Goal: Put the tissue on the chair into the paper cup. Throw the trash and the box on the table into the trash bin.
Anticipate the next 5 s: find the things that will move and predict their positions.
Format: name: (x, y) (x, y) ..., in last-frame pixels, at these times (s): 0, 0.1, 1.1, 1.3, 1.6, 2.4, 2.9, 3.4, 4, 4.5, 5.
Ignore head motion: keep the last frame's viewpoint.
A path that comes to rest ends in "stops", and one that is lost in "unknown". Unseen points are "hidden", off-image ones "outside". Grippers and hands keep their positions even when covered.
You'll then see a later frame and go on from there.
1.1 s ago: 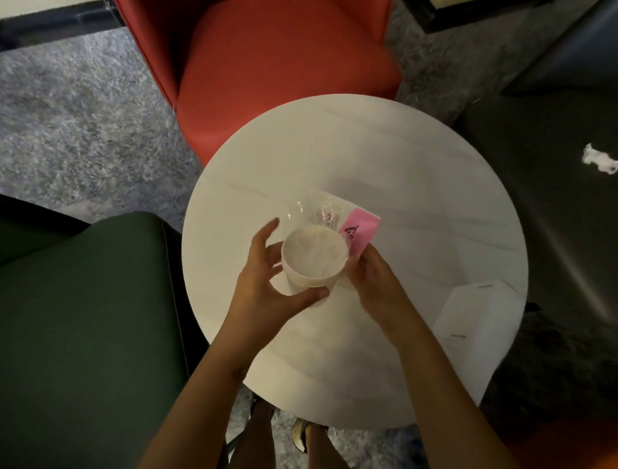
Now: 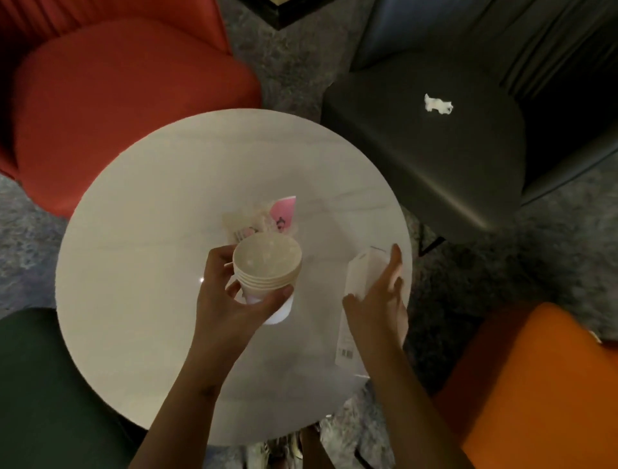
stack of white paper cups with pink and clear wrapper: (267, 263) (277, 268) hidden outside outside (468, 12) (450, 45) (432, 64) (462, 42) (469, 46) (529, 8)
white cardboard box: (363, 308) (364, 311) hidden outside outside (512, 52) (492, 97) (492, 97) (492, 97) (489, 89) (534, 63)

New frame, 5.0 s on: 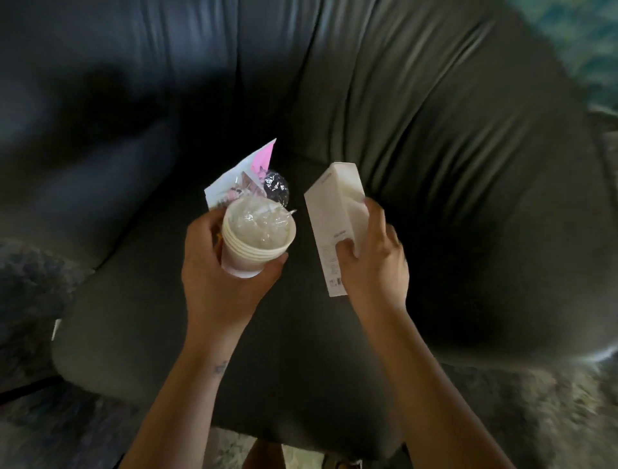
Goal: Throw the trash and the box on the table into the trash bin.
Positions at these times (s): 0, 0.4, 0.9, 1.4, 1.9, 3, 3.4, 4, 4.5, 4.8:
stack of white paper cups with pink and clear wrapper: (257, 224) hidden hidden hidden hidden outside outside outside outside outside
white cardboard box: (338, 226) outside hidden hidden hidden outside outside outside outside outside

